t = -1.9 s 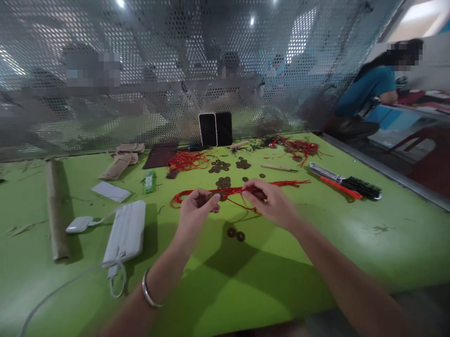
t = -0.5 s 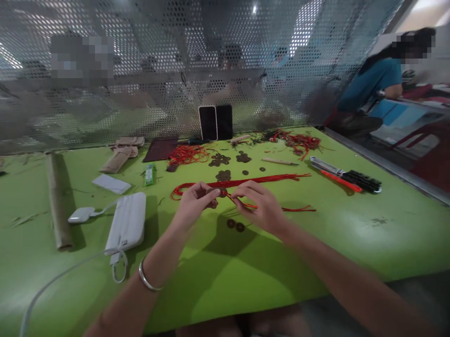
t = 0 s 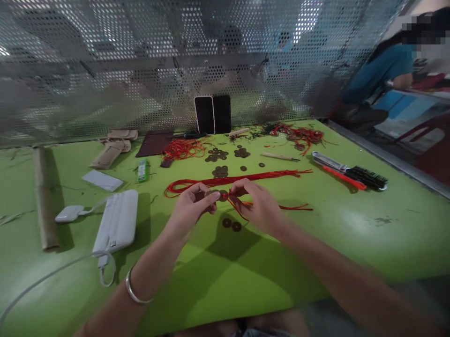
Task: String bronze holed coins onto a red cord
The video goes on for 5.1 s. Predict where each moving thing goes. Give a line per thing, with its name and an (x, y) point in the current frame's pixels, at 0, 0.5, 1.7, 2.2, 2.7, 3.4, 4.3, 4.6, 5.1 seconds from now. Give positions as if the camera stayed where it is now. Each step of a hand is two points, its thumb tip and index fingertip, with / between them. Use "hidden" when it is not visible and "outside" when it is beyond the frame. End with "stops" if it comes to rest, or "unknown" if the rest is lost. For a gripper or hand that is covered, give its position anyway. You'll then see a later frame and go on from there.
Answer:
left hand: (223, 193)/(208, 197) (223, 195)/(211, 199) (224, 194)/(219, 192) (225, 194)/(218, 193) (224, 195)/(216, 197) (227, 198)/(221, 196) (224, 200)/(220, 197) (226, 207)/(224, 197) (225, 209)/(229, 204)
right hand: (233, 199)/(231, 194) (232, 203)/(229, 189) (240, 196)/(235, 196) (241, 199)/(233, 197) (236, 205)/(230, 194) (235, 207)/(230, 198) (232, 202)/(235, 205) (236, 202)/(237, 207) (238, 203)/(238, 207)

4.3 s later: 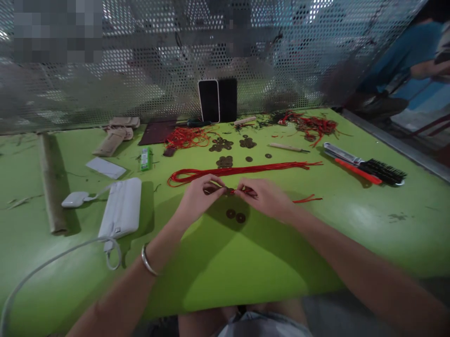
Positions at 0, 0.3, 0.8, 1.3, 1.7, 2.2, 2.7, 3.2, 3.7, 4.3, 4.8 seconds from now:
red cord with strung bronze coins: (232, 192) (235, 193) (235, 194) (243, 189) (250, 186) (255, 186) (274, 191) (277, 192) (266, 181) (264, 178) (264, 178)
bronze holed coin: (231, 213) (231, 213) (231, 213) (231, 213) (231, 213) (231, 213) (277, 178) (286, 168) (307, 142) (301, 146) (300, 147)
left hand: (228, 190)/(224, 188) (230, 197)/(228, 188) (229, 199)/(233, 194) (225, 199)/(228, 193) (228, 217)/(237, 209) (228, 217)/(229, 216) (283, 175)/(278, 177) (292, 178)/(298, 159) (276, 150)/(275, 157) (272, 142)/(271, 148) (267, 143)/(268, 150)
right hand: (237, 193)/(239, 196) (240, 193)/(241, 198) (242, 194)/(242, 198) (287, 166)/(280, 164) (290, 172)/(283, 173) (285, 180)/(278, 185) (281, 182)/(283, 190) (289, 168)/(289, 176) (310, 143)/(306, 151) (299, 148)/(299, 159) (298, 150)/(297, 162)

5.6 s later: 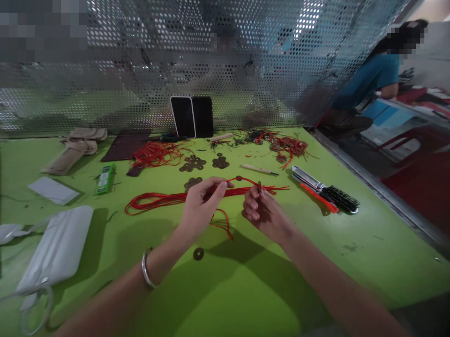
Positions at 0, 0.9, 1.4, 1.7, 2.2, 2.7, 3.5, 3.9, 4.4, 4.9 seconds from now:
red cord with strung bronze coins: (221, 220) (221, 221) (228, 224) (230, 228) (230, 231) (229, 237) (229, 224) (223, 222) (222, 225) (218, 227)
bronze holed coin: (259, 187) (259, 192) (256, 197) (248, 204) (247, 211) (236, 217) (220, 222) (202, 229) stops
left hand: (229, 184)/(233, 188) (229, 185)/(233, 189) (236, 200)/(241, 204) (241, 202)/(242, 208) (239, 206)/(240, 211) (234, 216)/(234, 225) (226, 232)/(224, 217) (205, 235)/(206, 222) (202, 236)/(204, 223) (200, 236)/(201, 225)
right hand: (256, 190)/(255, 199) (257, 196)/(255, 203) (258, 193)/(255, 199) (245, 204)/(244, 206) (246, 204)/(251, 204) (237, 213)/(241, 209) (254, 203)/(259, 201) (273, 195)/(273, 193) (278, 207)/(274, 204) (237, 237)/(225, 224)

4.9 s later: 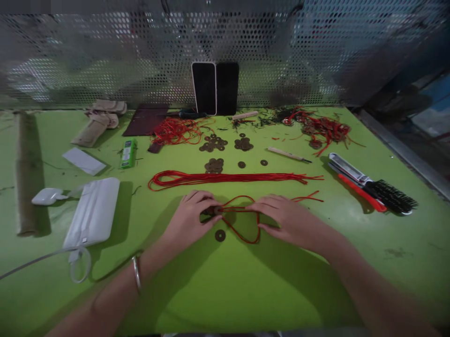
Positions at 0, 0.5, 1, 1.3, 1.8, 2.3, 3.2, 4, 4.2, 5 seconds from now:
red cord with strung bronze coins: (239, 211) (240, 214) (243, 212) (245, 211) (247, 211) stops
left hand: (221, 217)/(222, 206) (219, 216)/(223, 204) (218, 214)/(220, 205) (217, 215)/(220, 205) (218, 215)/(220, 205) (211, 216)/(214, 204) (215, 216)/(218, 207) (222, 218)/(225, 208) (220, 216)/(224, 206) (227, 217)/(228, 207)
right hand: (260, 223)/(247, 209) (257, 215)/(253, 212) (275, 215)/(274, 217) (282, 213)/(281, 216) (287, 213)/(286, 215) (291, 212)/(289, 214) (293, 211)/(292, 213) stops

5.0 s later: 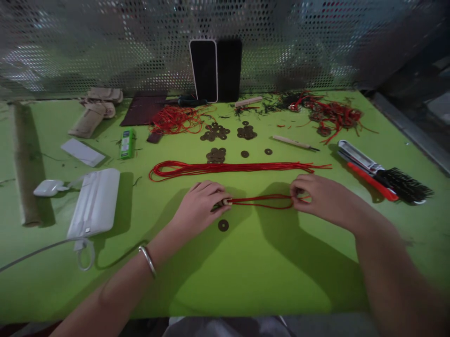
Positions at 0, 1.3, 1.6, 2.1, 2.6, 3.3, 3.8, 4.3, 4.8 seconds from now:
red cord with strung bronze coins: (252, 200) (269, 193) (265, 193) (269, 191) (275, 196) (261, 200) (257, 202) stops
left hand: (229, 207)/(231, 197) (269, 177)/(262, 187) (261, 183)/(256, 190) (265, 187)/(259, 194) (271, 200)/(271, 208) (236, 196)/(234, 186) (229, 205)/(228, 194) stops
right hand: (298, 199)/(298, 201) (292, 191)/(294, 191) (293, 199)/(294, 203) (286, 193)/(283, 197) (279, 197)/(278, 197) (286, 204)/(286, 201) (303, 218)/(297, 214) (312, 213)/(308, 210) (299, 206)/(287, 197)

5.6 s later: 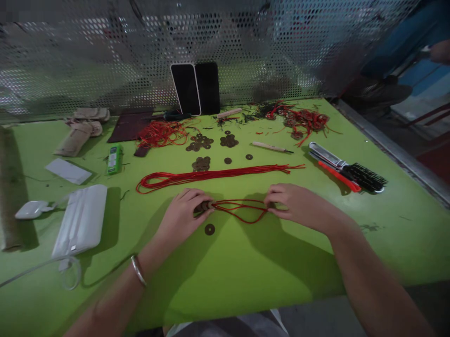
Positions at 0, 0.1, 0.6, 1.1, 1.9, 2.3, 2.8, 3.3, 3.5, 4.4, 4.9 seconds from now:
bronze holed coin: (210, 228) (210, 228) (210, 228) (210, 228) (210, 228) (210, 228) (210, 228) (210, 230) (213, 230) (238, 194) (234, 196)
left hand: (212, 210)/(213, 201) (212, 210)/(214, 201) (211, 210)/(213, 201) (210, 210)/(213, 201) (239, 210)/(244, 197) (242, 201)/(243, 197) (228, 195)/(228, 191) (228, 198)/(228, 194) (224, 194)/(223, 190) (222, 198)/(225, 192) (224, 200)/(228, 197)
right hand: (272, 207)/(270, 211) (274, 204)/(273, 208) (275, 201)/(268, 207) (264, 203)/(278, 208) (252, 207)/(262, 215) (244, 213)/(245, 215) (221, 231)/(209, 225) (227, 235)/(207, 233) (228, 235)/(212, 233) (241, 193)/(243, 188) (238, 195)/(239, 190)

